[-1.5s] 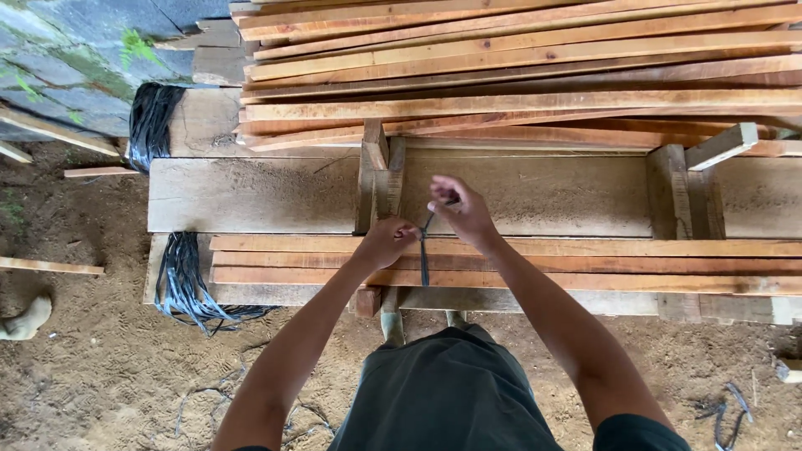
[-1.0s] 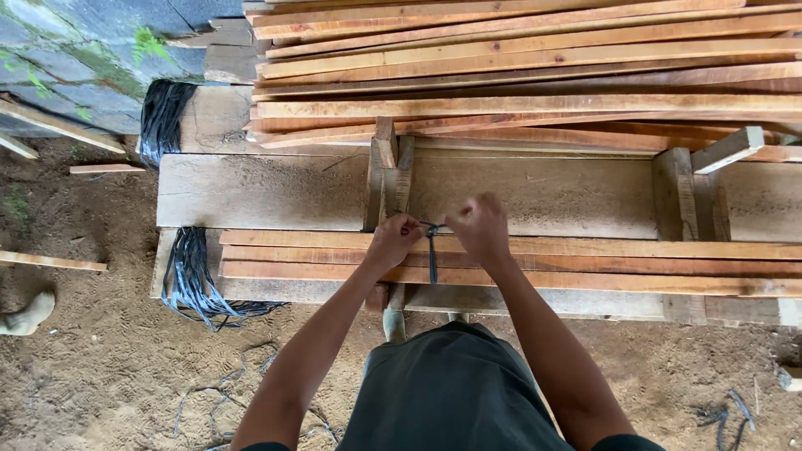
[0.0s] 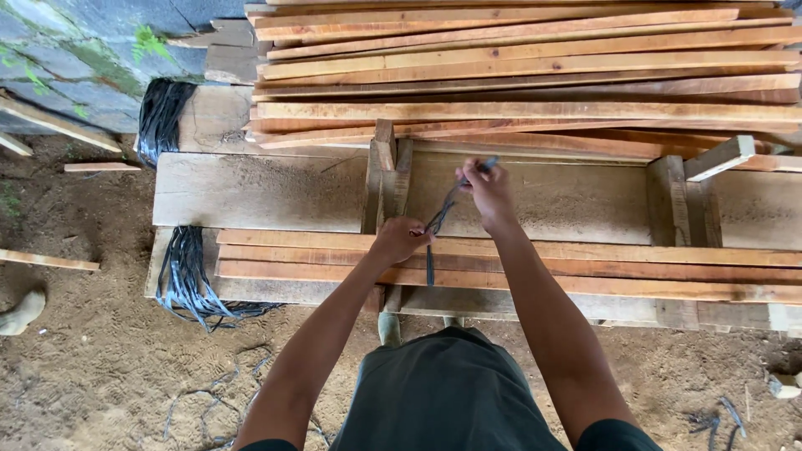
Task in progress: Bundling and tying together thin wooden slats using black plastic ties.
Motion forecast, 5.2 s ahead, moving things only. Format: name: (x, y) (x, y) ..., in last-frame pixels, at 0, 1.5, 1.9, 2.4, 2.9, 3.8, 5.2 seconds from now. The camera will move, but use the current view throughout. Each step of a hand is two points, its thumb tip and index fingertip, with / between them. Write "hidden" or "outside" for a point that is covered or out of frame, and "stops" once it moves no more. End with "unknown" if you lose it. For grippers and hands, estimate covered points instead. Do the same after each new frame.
bundle of wooden slats: (519, 264) (519, 264) (519, 264) (519, 264) (508, 264) (497, 262) (521, 270)
black plastic tie: (432, 231) (431, 234) (431, 235) (431, 238) (429, 236) (419, 240) (428, 249)
left hand: (432, 232)/(426, 232) (415, 208)/(427, 216) (421, 220)/(422, 222) (430, 221)/(430, 230) (415, 231)/(429, 245) (406, 239)/(417, 253) (415, 240)/(428, 254)
right hand: (467, 160)/(466, 165) (467, 170)/(461, 180) (446, 204)/(466, 228) (450, 194)/(446, 207) (441, 187)/(444, 196) (429, 206)/(430, 220) (417, 195)/(428, 207)

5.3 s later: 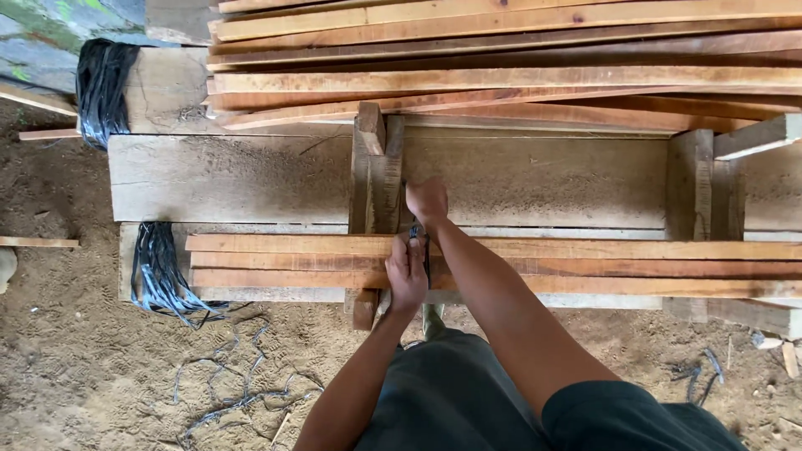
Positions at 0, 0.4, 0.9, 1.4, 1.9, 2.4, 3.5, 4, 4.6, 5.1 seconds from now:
bundle of wooden slats: (524, 266) (507, 240) (509, 268) (526, 286) stops
left hand: (408, 240)/(420, 252) (420, 230)/(429, 240) (412, 207)/(422, 210) (404, 191)/(413, 194) (403, 192)/(405, 193) (409, 220)/(402, 235) (422, 218)/(415, 229) (430, 217)/(424, 223) (434, 217)/(430, 206) (433, 224)/(430, 215)
right hand: (409, 179)/(430, 185) (412, 190)/(419, 204) (452, 167)/(446, 184) (428, 258)/(432, 249) (430, 255)/(424, 239) (431, 252)/(424, 237) (435, 252)/(425, 236) (473, 243)/(466, 262) (476, 233)/(470, 250) (425, 178)/(427, 194)

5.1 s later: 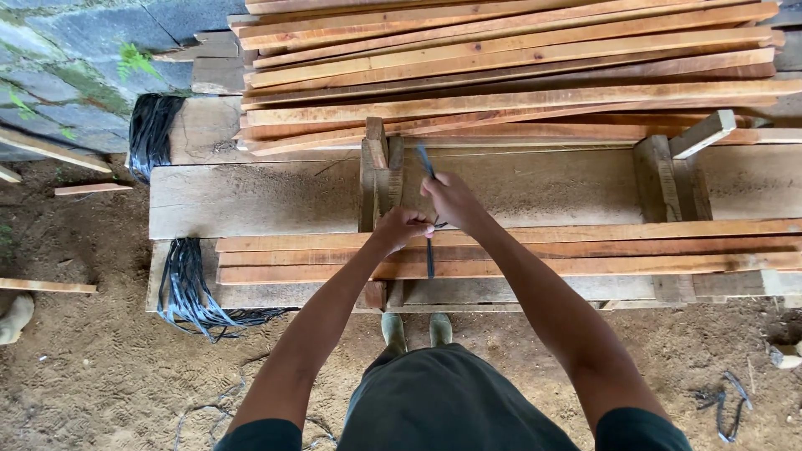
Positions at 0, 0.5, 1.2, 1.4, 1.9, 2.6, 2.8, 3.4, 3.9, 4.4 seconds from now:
left hand: (433, 230)/(430, 224) (429, 224)/(430, 222) (431, 221)/(429, 221) (429, 222)/(429, 223) (430, 222)/(431, 227) (430, 223)/(429, 226) (429, 222)/(429, 226) (426, 233)/(421, 215) (423, 225)/(413, 213) (424, 227)/(419, 216)
right hand: (422, 184)/(425, 199) (423, 183)/(440, 175) (432, 226)/(430, 202) (432, 230)/(428, 201) (442, 225)/(438, 216) (436, 228)/(431, 219) (438, 229)/(430, 219) (439, 232)/(431, 222) (434, 230)/(431, 225) (432, 227)/(429, 224)

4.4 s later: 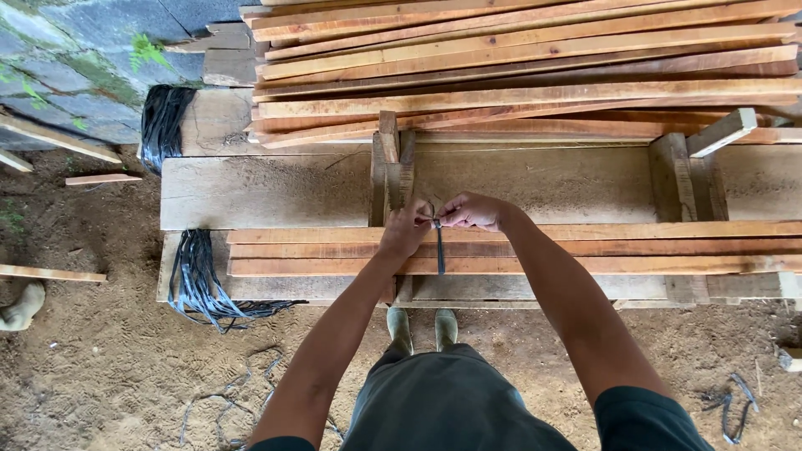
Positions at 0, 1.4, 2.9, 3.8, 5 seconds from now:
bundle of wooden slats: (526, 249) (526, 249) (523, 255) (531, 265) (536, 272)
black plastic tie: (439, 233) (440, 241) (442, 258) stops
left hand: (433, 225)/(428, 214) (439, 227)/(426, 228) (351, 220)/(343, 234) (364, 242)/(361, 236) (235, 263)/(224, 266)
right hand: (441, 225)/(437, 222) (448, 220)/(447, 220) (463, 221)/(487, 241) (451, 213)/(470, 207) (335, 254)/(375, 228)

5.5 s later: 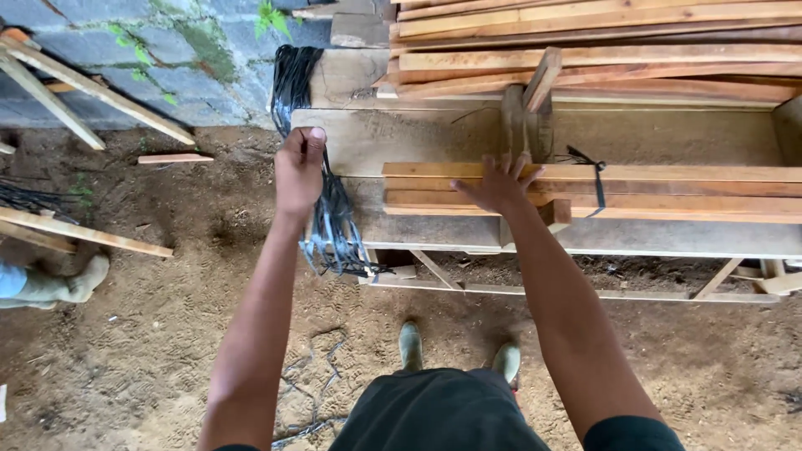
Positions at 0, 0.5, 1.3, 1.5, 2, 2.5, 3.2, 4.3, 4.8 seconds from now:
black plastic tie: (327, 169) (488, 194) (626, 142) (634, 113) (685, 107) (795, 103) (780, 132) (733, 135) (719, 154)
left hand: (316, 129)/(327, 143) (479, 167)/(479, 173) (543, 119)/(556, 129) (528, 87)/(541, 94) (662, 126)/(660, 141) (718, 94)/(727, 104) (778, 128)/(773, 139) (757, 214)/(734, 158) (713, 219)/(723, 155)
right hand: (452, 181)/(485, 157) (486, 211)/(481, 204) (700, 159)/(707, 187) (730, 139)/(738, 162) (754, 106)/(751, 120) outside outside (752, 135)/(742, 143) (737, 155)/(723, 162)

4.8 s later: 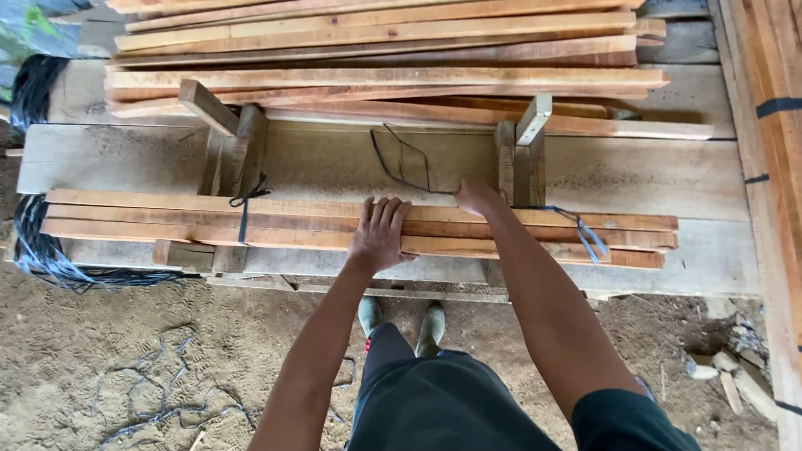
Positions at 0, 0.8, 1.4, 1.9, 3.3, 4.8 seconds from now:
black plastic tie: (451, 193) (454, 200) (451, 205) (448, 255) (463, 220) (461, 199)
left hand: (410, 261)/(408, 201) (445, 260)/(436, 256) (455, 266)/(465, 258) (441, 283)/(447, 273) (461, 192)/(466, 186) (467, 165)/(463, 177)
right hand: (459, 197)/(462, 200) (463, 196)/(462, 204) (461, 193)/(469, 198) (467, 218)/(471, 217) (502, 189)/(507, 205) (473, 192)/(480, 202)

